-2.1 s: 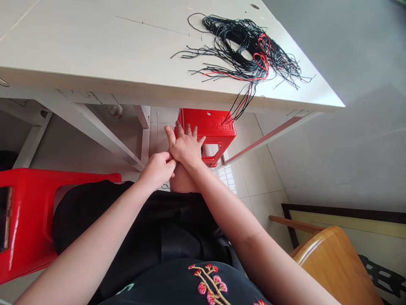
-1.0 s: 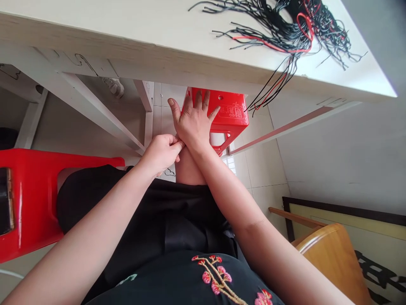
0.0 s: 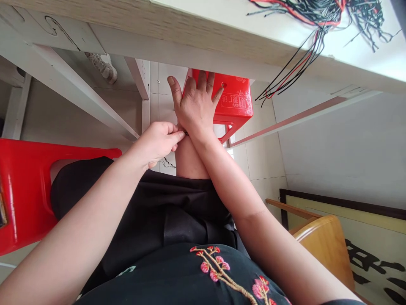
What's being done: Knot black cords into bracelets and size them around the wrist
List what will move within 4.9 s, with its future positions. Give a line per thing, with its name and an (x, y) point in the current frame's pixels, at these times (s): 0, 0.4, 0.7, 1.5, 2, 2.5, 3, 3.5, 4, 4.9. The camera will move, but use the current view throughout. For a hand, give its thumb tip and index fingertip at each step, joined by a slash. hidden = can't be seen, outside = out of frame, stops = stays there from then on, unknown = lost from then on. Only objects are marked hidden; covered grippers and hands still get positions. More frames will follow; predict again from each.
black knotted cord: (185, 135) (185, 134) (185, 134) (186, 135) (184, 135) (187, 136) (187, 136) (178, 145) (179, 143) (188, 136)
left hand: (184, 135)/(185, 139) (182, 137)/(185, 139) (180, 137)/(185, 139) (182, 138)/(183, 133) (182, 137)/(181, 133) (188, 141)/(185, 136) (183, 137)/(181, 136) (175, 137)/(181, 140) (176, 148)/(177, 142) (185, 139)/(184, 134)
right hand: (173, 80)/(181, 83) (170, 80)/(182, 85) (171, 78)/(185, 86) (173, 77)/(181, 80) (174, 77)/(183, 78) (177, 77)/(188, 74) (177, 76)/(187, 64) (178, 76)/(190, 69) (177, 78)/(182, 64) (180, 76)/(188, 65)

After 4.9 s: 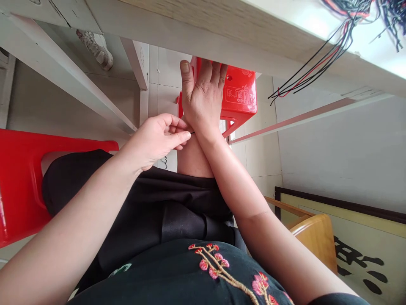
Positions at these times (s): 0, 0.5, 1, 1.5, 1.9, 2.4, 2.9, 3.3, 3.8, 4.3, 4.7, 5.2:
black knotted cord: (192, 133) (190, 133) (193, 131) (197, 132) (178, 109) (135, 115) hidden hidden hidden hidden hidden hidden
left hand: (188, 136)/(188, 131) (189, 132)/(190, 130) (195, 136)/(193, 140) (194, 137)/(194, 141) (178, 118)/(173, 123) (145, 115)/(141, 127) (143, 122)/(143, 143) unknown
right hand: (186, 65)/(194, 53) (196, 62)/(214, 34) (190, 65)/(207, 45) (234, 74)/(219, 76) (195, 107)/(191, 110) (139, 106)/(149, 121) unknown

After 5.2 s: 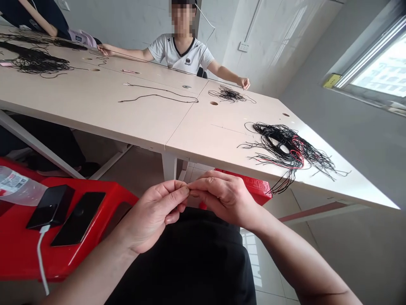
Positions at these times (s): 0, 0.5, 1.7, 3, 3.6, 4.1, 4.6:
black knotted cord: (189, 191) (194, 183) (31, 187) (102, 172) (112, 164) (154, 183) (162, 183)
black knotted cord: (197, 101) (197, 101) (194, 105) (182, 108) (197, 104) stops
left hand: (194, 189)/(190, 196) (195, 185)/(189, 197) (20, 185)/(38, 205) (101, 172)/(100, 186) (112, 164)/(111, 175) (155, 181)/(156, 190) (165, 181)/(163, 192)
right hand: (194, 193)/(186, 191) (215, 180)/(209, 179) (117, 105)/(120, 101) (112, 100)/(124, 117) (125, 141)/(112, 127) (155, 186)/(142, 188) (166, 185)/(158, 189)

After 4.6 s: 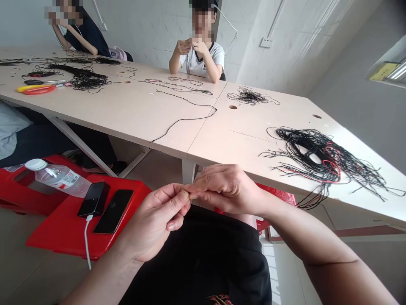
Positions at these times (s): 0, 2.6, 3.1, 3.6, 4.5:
black knotted cord: (190, 195) (229, 126) stops
left hand: (192, 193)/(189, 202) (225, 128)/(226, 122) (227, 127)/(229, 120) (230, 125)/(228, 119) (229, 128)/(227, 123)
right hand: (194, 197)/(187, 200) (268, 138)/(278, 132) (266, 139)/(272, 132) (268, 136)/(274, 129) (269, 136)/(274, 130)

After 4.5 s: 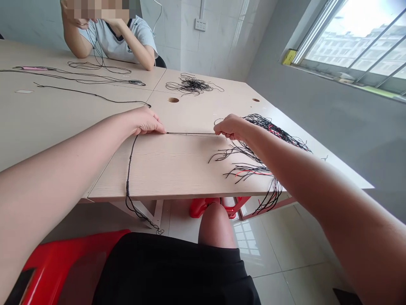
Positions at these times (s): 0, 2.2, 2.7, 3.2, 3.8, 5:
left hand: (168, 137)/(164, 130) (168, 136)/(163, 129) (169, 136)/(163, 128) (175, 137)/(164, 128) (164, 136)/(159, 127) (157, 136)/(157, 128)

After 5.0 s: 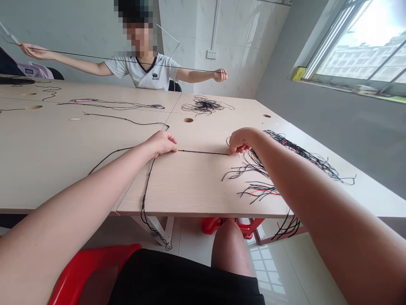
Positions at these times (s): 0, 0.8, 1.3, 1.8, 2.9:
black knotted cord: (180, 151) (188, 150) (188, 150) (188, 149) (185, 151)
left hand: (176, 153)/(176, 145) (179, 149)/(186, 151) (183, 150)/(185, 152) (185, 151)/(183, 156) (183, 150)/(184, 151)

